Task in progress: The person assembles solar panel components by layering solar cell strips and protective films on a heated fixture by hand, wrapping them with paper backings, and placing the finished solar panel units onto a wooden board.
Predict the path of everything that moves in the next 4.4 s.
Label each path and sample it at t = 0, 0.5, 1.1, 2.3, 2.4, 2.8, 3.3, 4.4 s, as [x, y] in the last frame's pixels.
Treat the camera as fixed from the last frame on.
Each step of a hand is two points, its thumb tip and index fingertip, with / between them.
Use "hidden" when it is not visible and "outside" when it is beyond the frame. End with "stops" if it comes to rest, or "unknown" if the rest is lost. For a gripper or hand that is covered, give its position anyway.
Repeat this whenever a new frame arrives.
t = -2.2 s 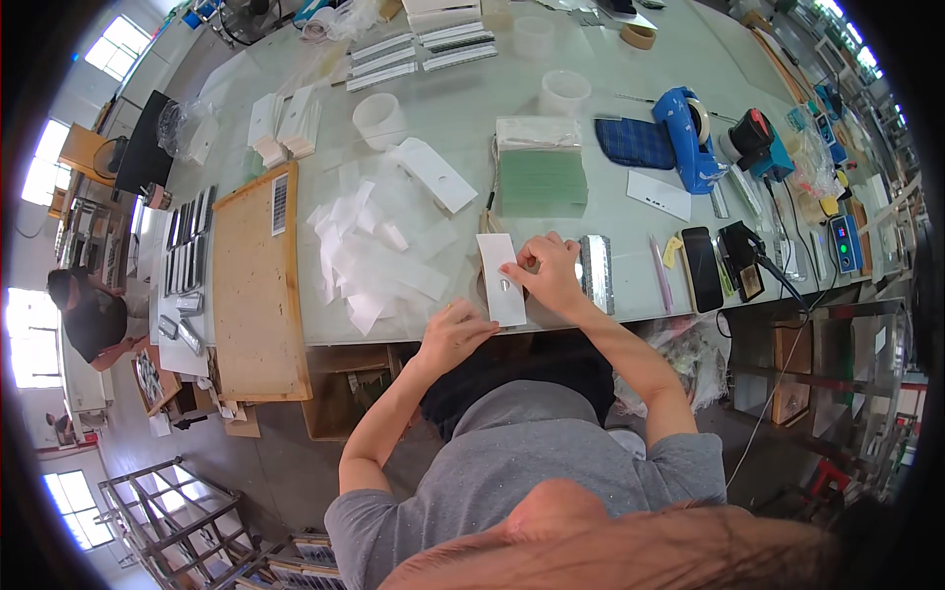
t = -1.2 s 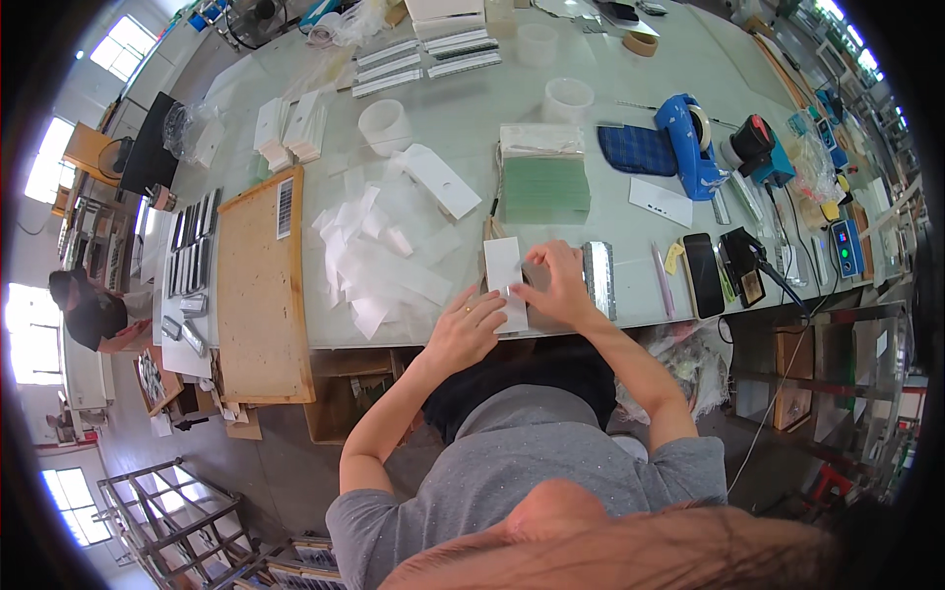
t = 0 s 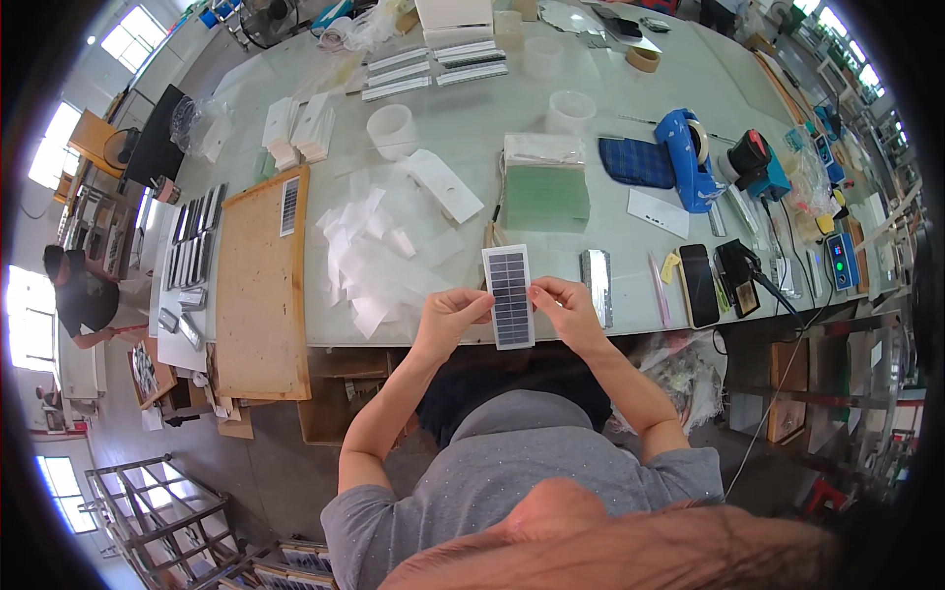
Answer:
white-backed solar panel: [509, 296] [530, 307] [515, 301] [344, 240] [296, 223] [299, 206] stops
left hand: [487, 297]/[494, 298] [500, 325]/[499, 313] [497, 302]/[499, 302] [331, 252]/[333, 241] [286, 227]/[289, 218] [284, 205]/[286, 201] [330, 198]/[319, 182] [415, 262]/[416, 263]
right hand: [531, 290]/[520, 292] [541, 299]/[533, 293] [536, 293]/[530, 297] [548, 293]/[550, 276] [548, 306]/[552, 287] [537, 325]/[542, 303] [524, 313]/[525, 297] [506, 265]/[513, 224]

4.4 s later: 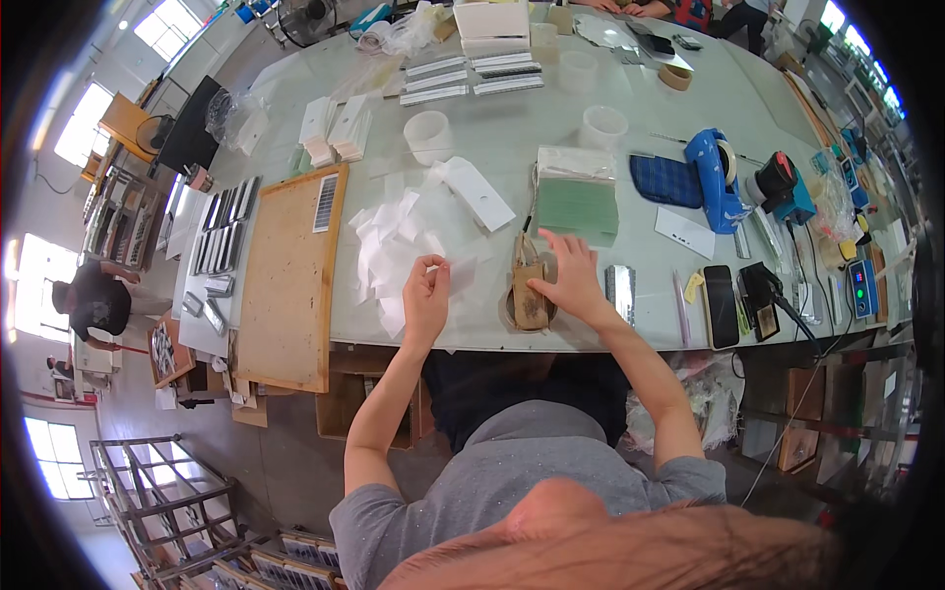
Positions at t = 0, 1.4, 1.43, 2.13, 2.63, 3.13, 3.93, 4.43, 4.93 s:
translucent film sheet: [440, 291] [531, 298] [531, 299] [530, 294] [530, 292] [531, 291] [523, 294] stops
solar cell strip: hidden hidden hidden hidden hidden hidden [620, 303] [623, 302] [535, 289]
left hand: [444, 267]/[444, 267] [492, 327]/[498, 312] [499, 333]/[505, 319] [525, 340]/[524, 335] [521, 335]/[519, 331] [523, 337]/[521, 331] [520, 341]/[530, 327] [527, 354]/[535, 335] [524, 357]/[535, 336]
right hand: [532, 276]/[542, 235] [541, 278]/[547, 276] [541, 277]/[547, 275] [540, 268]/[546, 266] [541, 265]/[547, 263] [539, 265]/[547, 262] [614, 307]/[623, 258] [625, 295]/[635, 263] [537, 268]/[540, 247]

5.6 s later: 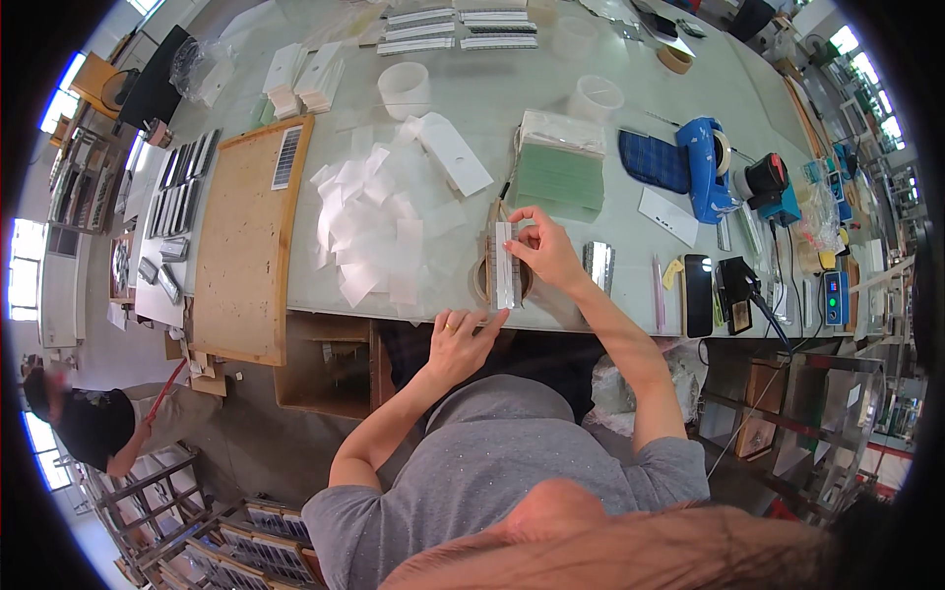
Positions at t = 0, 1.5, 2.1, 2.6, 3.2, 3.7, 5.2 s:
white backing sheet: [455, 153] [455, 153] [455, 153] [451, 154] [506, 262] [503, 267] [514, 269]
left hand: [490, 332]/[505, 312] [490, 331]/[504, 312] [483, 266]/[489, 250] [465, 182]/[460, 171] [490, 316]/[492, 312] [487, 319]/[487, 316] [485, 268]/[493, 270]
right hand: [508, 243]/[514, 222] [505, 244]/[515, 228] [502, 243]/[512, 236] [502, 243]/[509, 235] [518, 254]/[523, 258] [516, 259]/[528, 265] [523, 259]/[519, 254]

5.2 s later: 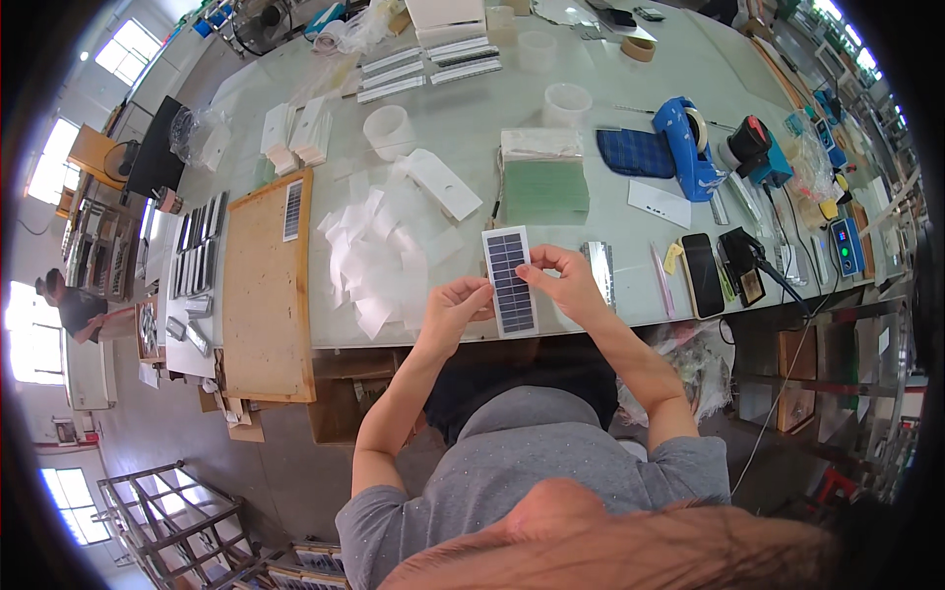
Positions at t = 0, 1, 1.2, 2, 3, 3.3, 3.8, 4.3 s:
solar cell strip: [511, 282] [509, 282] [506, 286] [507, 280] [502, 285] [359, 247] [302, 207] [291, 210]
white backing sheet: [511, 282] [509, 282] [506, 286] [507, 280] [502, 285] [359, 247] [302, 207] [291, 210]
left hand: [486, 286]/[495, 286] [477, 276]/[493, 269] [467, 266]/[486, 258] [472, 271]/[489, 264] [482, 297]/[488, 272] [345, 255]/[345, 239] [286, 208]/[290, 199] [399, 256]/[385, 238]
right hand: [519, 272]/[515, 267] [531, 284]/[517, 276] [527, 286]/[514, 280] [526, 280]/[512, 274] [523, 288]/[511, 280] [547, 292]/[545, 274] [532, 326]/[546, 298] [540, 266]/[544, 258]

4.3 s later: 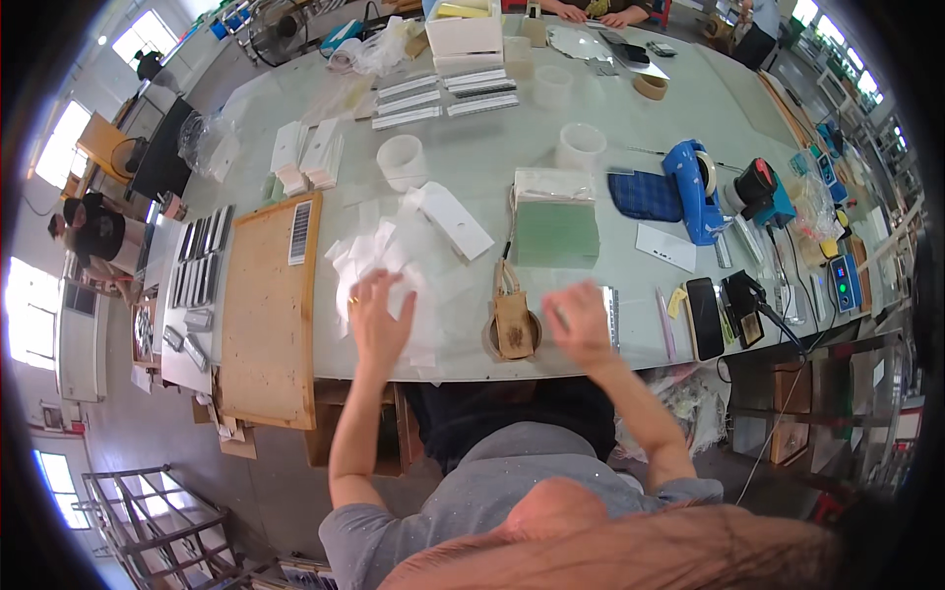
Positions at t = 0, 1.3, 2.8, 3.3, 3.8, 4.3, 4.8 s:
translucent film sheet: hidden [414, 340] [509, 329] stops
left hand: [406, 291]/[393, 273] [415, 306]/[412, 304] [506, 374]/[510, 364] [509, 364]/[507, 359] [492, 356]/[463, 323] [496, 368]/[462, 333] [500, 372]/[467, 336]
right hand: [546, 308]/[551, 301] [517, 305]/[522, 269] [516, 305]/[526, 299] [516, 291]/[527, 286] [541, 319]/[544, 298] [571, 321]/[572, 292] [599, 319]/[607, 281]

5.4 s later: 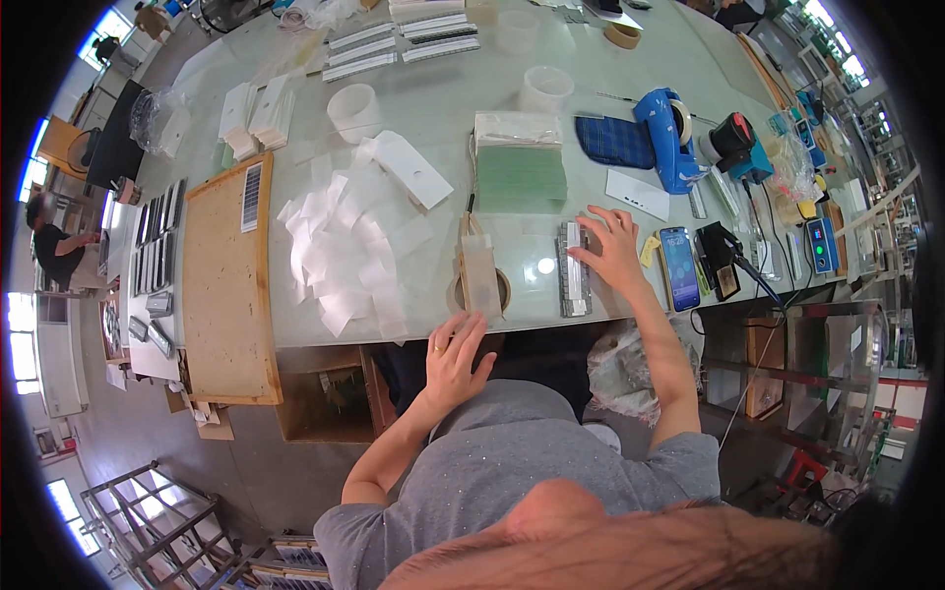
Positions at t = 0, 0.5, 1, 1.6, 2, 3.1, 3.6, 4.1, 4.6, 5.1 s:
solar cell strip: [574, 267] [542, 264] [483, 275] stops
left hand: [488, 352]/[483, 321] [493, 360]/[493, 342] [492, 358]/[492, 342] [490, 359]/[491, 344] [489, 357]/[489, 343] [489, 359]/[489, 345] [490, 359]/[490, 345] [489, 360]/[490, 347] [487, 356]/[491, 345] [435, 203]/[423, 192]
right hand: [573, 253]/[581, 221] [542, 238]/[545, 216] [481, 250]/[484, 232] [483, 252]/[485, 236] [483, 252]/[487, 236] [477, 258]/[485, 237] [476, 258]/[485, 237] [477, 257]/[485, 238] [476, 256]/[484, 240] [476, 257]/[484, 250]

